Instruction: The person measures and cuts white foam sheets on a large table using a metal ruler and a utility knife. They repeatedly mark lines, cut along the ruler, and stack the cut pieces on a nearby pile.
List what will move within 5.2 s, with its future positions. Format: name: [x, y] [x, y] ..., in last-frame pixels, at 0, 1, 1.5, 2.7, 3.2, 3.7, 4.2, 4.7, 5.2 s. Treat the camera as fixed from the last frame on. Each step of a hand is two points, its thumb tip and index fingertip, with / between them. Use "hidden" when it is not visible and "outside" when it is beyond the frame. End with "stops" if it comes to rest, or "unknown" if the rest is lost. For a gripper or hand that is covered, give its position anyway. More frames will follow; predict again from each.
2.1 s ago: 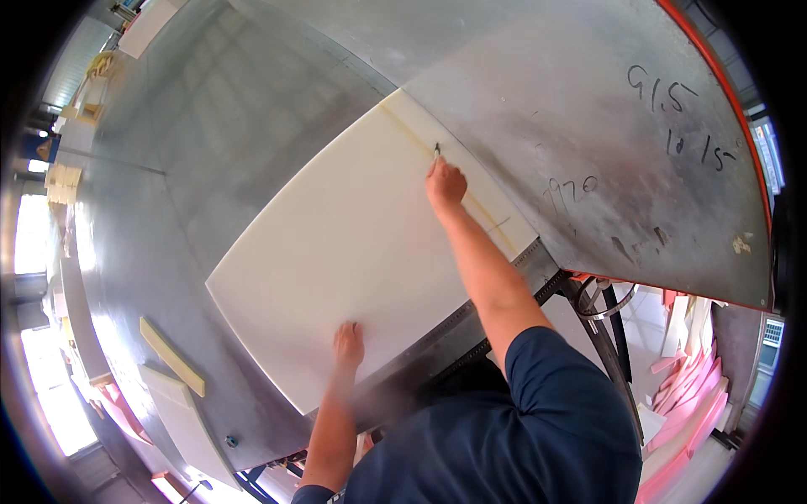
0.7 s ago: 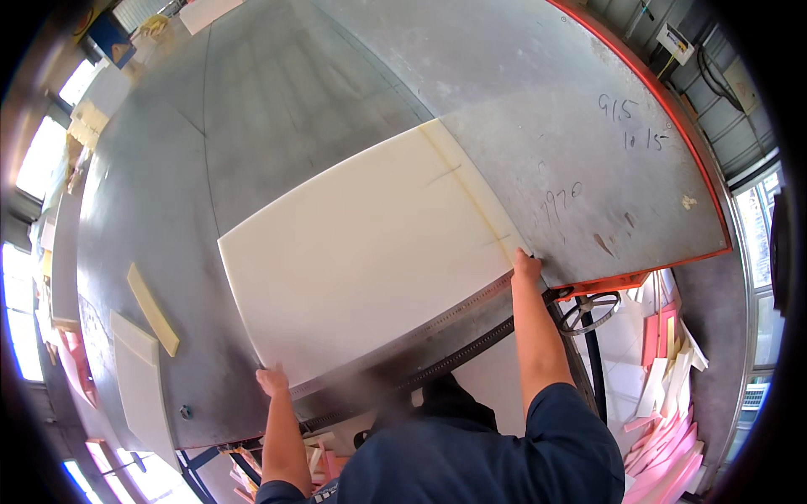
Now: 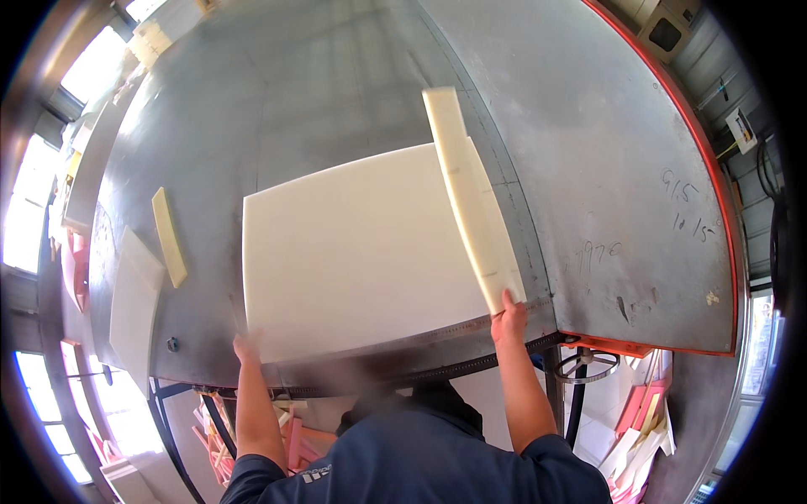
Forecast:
black marker pen: hidden [209, 353] [215, 353] hidden [210, 322] [263, 321] [233, 417] outside outside
white foam sheet: [366, 252] [233, 303] [233, 303] [233, 303] hidden hidden hidden hidden hidden
white foam strip: [473, 202] [221, 284] [221, 284] [221, 284] hidden hidden hidden hidden outside
white foam sheet: [134, 309] [134, 309] [140, 330] [355, 266] [348, 265] [354, 276] [248, 345] outside outside
white foam strip: [143, 258] [143, 258] [144, 272] [488, 207] [496, 220] [470, 233] [256, 220] outside outside
left hand: [259, 332]/[249, 336] [214, 363]/[212, 370] [218, 364]/[216, 370] [235, 301]/[246, 312] [232, 327]/[224, 339] [274, 340]/[272, 345] [240, 426]/[232, 434] outside outside
right hand: [508, 290]/[507, 283] [178, 290]/[184, 279] [148, 292]/[155, 288] [515, 276]/[517, 260] [532, 312]/[533, 289] [508, 290]/[505, 285] [321, 292]/[318, 273] outside outside

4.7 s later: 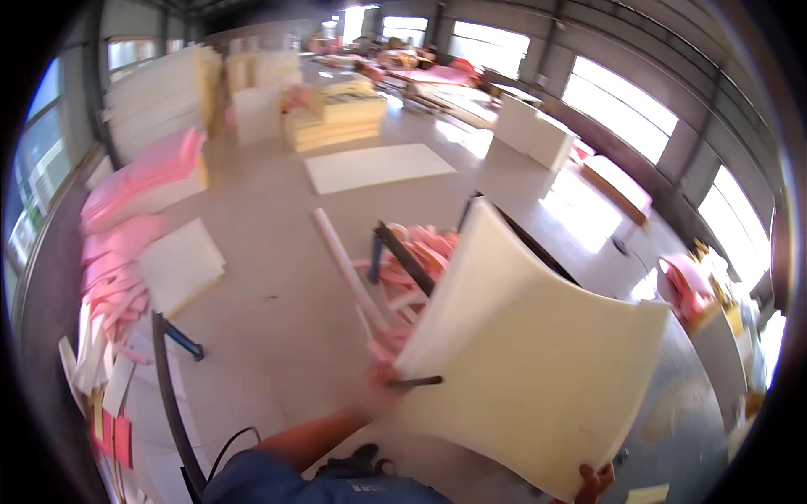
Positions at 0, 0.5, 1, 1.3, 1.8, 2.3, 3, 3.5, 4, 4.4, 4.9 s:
black marker pen: [417, 382] [241, 326] [211, 261] [219, 227] [233, 166] [222, 141] [253, 102] [273, 89] [299, 89] [317, 89] [292, 102]
white foam strip: hidden [394, 211] [312, 147] [282, 135] [282, 105] [283, 87] [307, 70] [321, 57] hidden hidden hidden
white foam sheet: [523, 365] [308, 281] [255, 223] [257, 207] [266, 163] [252, 132] [283, 103] [304, 87] [331, 75] [342, 91] [344, 95]
white foam strip: [630, 391] [380, 228] [305, 161] [277, 147] [286, 118] [279, 95] [304, 77] [318, 61] [343, 50] [369, 70] [371, 73]
left hand: [416, 387]/[405, 385] [248, 332]/[237, 340] [218, 266]/[211, 271] [221, 235]/[215, 238] [232, 172]/[227, 172] [225, 143]/[220, 143] [255, 104]/[251, 103] [275, 89]/[272, 90] [305, 78]/[302, 79] [319, 91]/[317, 92] [294, 102]/[293, 104]
right hand: [586, 464]/[594, 450] [415, 302]/[427, 297] [337, 212]/[346, 207] [315, 182]/[321, 174] [309, 148]/[314, 145] [291, 117]/[297, 115] [310, 95]/[314, 94] [325, 74]/[330, 73] [357, 59]/[360, 58] [374, 76]/[380, 75] [377, 81]/[378, 82]

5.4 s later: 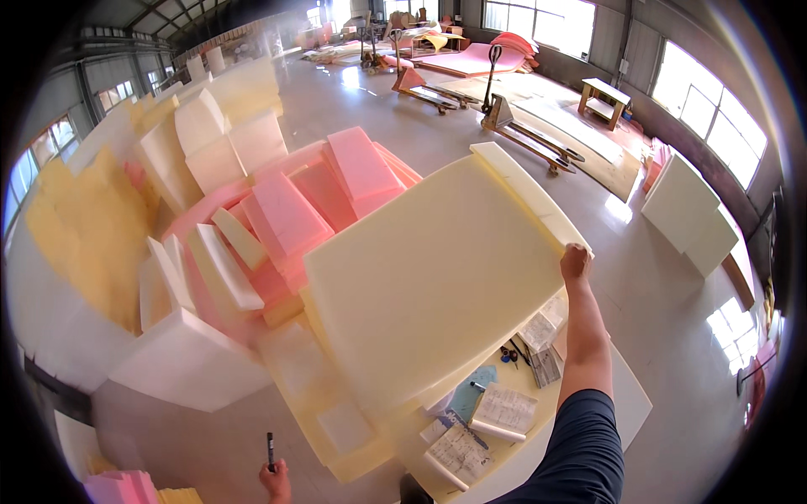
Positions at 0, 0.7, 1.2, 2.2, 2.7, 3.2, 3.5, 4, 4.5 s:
black marker pen: [270, 451] [317, 460] outside outside hidden hidden hidden hidden hidden
left hand: [280, 459]/[278, 469] [315, 479]/[307, 482] outside outside unknown
right hand: [569, 251]/[569, 251] [475, 298]/[481, 283] outside unknown

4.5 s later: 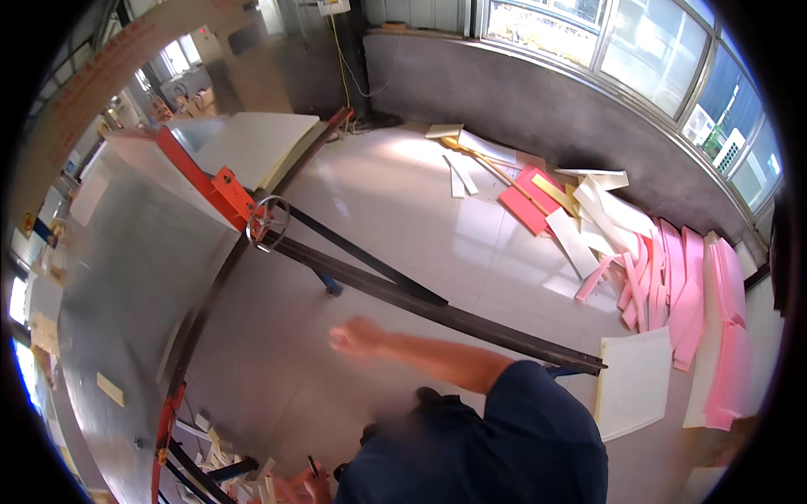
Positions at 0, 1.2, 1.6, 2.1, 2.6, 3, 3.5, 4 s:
black marker pen: [313, 466] [195, 403] [161, 337] [146, 350] [99, 391] hidden hidden hidden
white foam sheet: [255, 144] [230, 147] [201, 90] [84, 108] [32, 293] [62, 300] [126, 303] [136, 293]
left hand: [324, 467]/[320, 471] [206, 408]/[202, 410] [165, 339]/[166, 345] [149, 345]/[151, 350] [98, 381]/[101, 388] [79, 425]/[81, 416] [128, 388]/[137, 380] [145, 381]/[147, 388]
right hand: [335, 346]/[339, 340] [273, 167]/[282, 172] [206, 60]/[209, 60] unknown

